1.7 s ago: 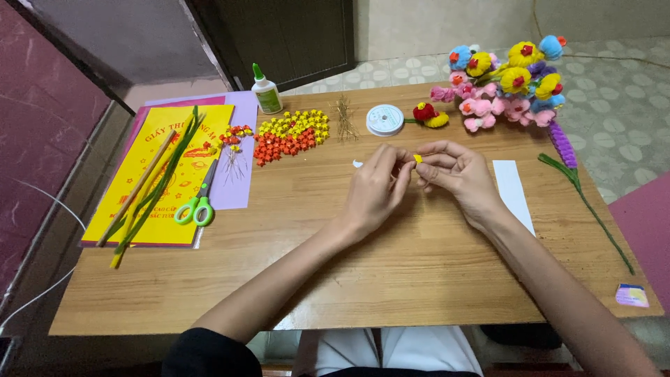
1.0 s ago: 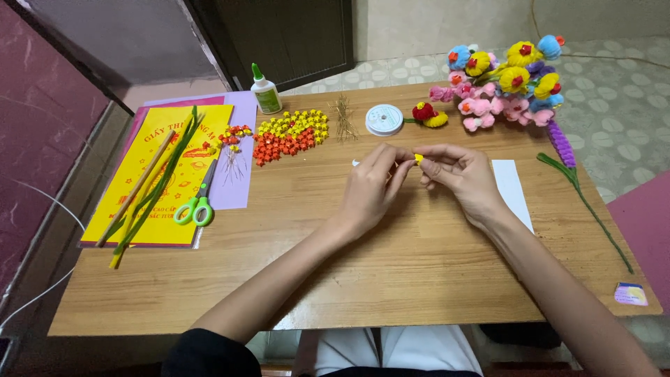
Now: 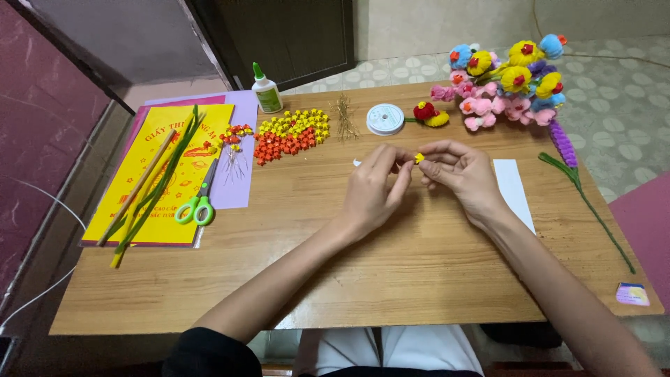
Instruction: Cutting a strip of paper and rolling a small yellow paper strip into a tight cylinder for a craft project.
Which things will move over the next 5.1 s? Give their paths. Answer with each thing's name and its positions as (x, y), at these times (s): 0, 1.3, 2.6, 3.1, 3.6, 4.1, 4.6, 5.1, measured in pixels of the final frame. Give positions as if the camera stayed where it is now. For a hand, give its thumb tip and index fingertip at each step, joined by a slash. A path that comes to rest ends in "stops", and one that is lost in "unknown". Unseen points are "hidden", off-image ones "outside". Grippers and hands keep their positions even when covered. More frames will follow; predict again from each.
wide white paper strip: (513, 197) (513, 197) (513, 197) (513, 197) (540, 229) (544, 235) (496, 207) (416, 181)
left hand: (411, 162)/(410, 162) (391, 194)/(386, 193) (349, 193)/(352, 185) (451, 208)/(454, 193) (532, 167)/(506, 151) (540, 195)/(531, 181) (482, 159)/(472, 127) (218, 191)/(211, 196)
right hand: (420, 163)/(421, 149) (409, 167)/(411, 156) (381, 155)/(377, 138) (538, 236)/(543, 219) (524, 268)/(536, 227) (526, 257)/(535, 222) (486, 204)/(489, 200) (430, 175)/(434, 172)

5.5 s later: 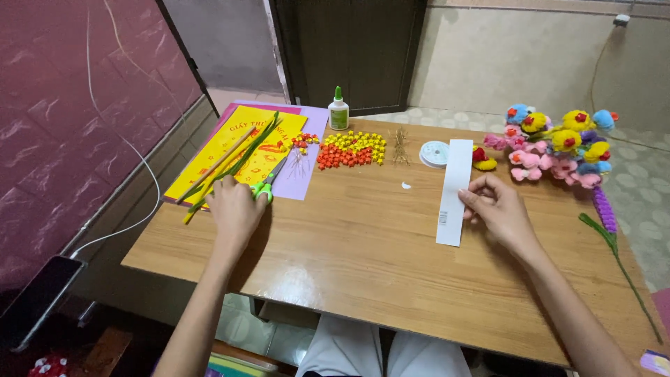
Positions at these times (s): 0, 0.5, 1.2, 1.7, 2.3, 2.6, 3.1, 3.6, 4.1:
wide white paper strip: (455, 192) (468, 191) (521, 177) (510, 183) (503, 188) stops
green-handled scissors: (268, 180) (269, 175) (452, 193) (454, 212) stops
left hand: (262, 197)/(250, 200) (264, 194)/(254, 204) (441, 219)/(438, 209) (445, 239)/(427, 234) (440, 237)/(425, 235) stops
right hand: (462, 193)/(466, 191) (483, 184)/(483, 187) (555, 164)/(542, 172) (538, 170)/(529, 175) (532, 175)/(526, 181) stops

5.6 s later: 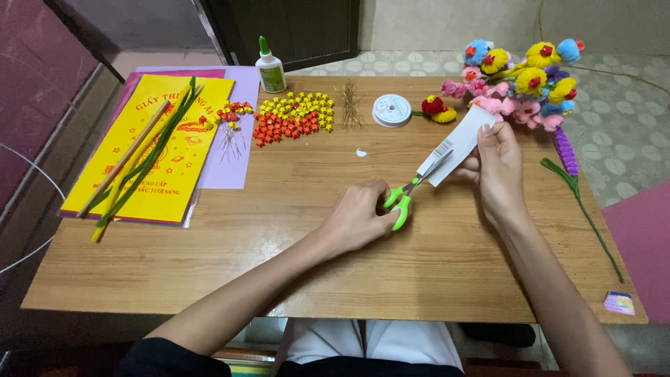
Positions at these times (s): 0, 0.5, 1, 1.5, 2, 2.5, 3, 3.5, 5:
wide white paper strip: (459, 145) (449, 149) (449, 148) (450, 148) (445, 150) (436, 156) (437, 154) (435, 155) (448, 143)
right hand: (486, 127)/(479, 133) (477, 133)/(469, 136) (479, 133)/(472, 136) (479, 132)/(471, 135) (473, 135)/(466, 138) (461, 139)/(455, 144) (462, 139)/(456, 143) (463, 140)/(457, 143) (465, 136)/(463, 141)

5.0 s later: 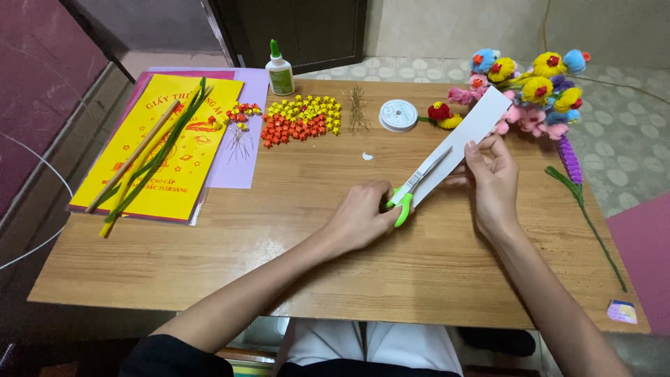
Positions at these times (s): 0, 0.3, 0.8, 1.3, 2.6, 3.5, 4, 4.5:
wide white paper strip: (455, 148) (455, 149) (454, 150) (461, 148) (451, 153) (451, 155) (443, 162) (440, 164)

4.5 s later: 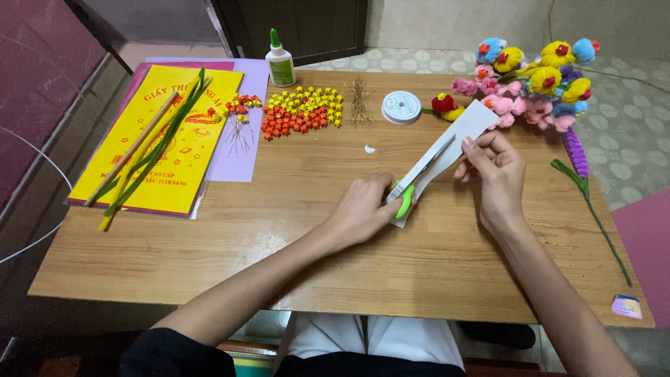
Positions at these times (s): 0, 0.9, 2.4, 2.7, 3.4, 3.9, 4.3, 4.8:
wide white paper strip: (444, 156) (438, 160) (427, 173) (425, 173) (420, 180) (419, 181) (417, 182) (498, 208)
narrow white paper strip: hidden hidden hidden hidden (420, 159) (423, 159) (415, 146) (402, 182)
left hand: (401, 201)/(388, 199) (405, 203)/(387, 201) (399, 196)/(391, 197) (406, 200)/(390, 199) (399, 200)/(391, 197) (399, 197)/(391, 197) (407, 191)/(395, 196) (417, 201)/(403, 205)
right hand: (466, 139)/(467, 148) (460, 141)/(463, 149) (446, 151)/(448, 158) (443, 152)/(446, 158) (435, 156)/(438, 161) (437, 156)/(439, 161) (437, 156)/(438, 162) (504, 178)/(513, 180)

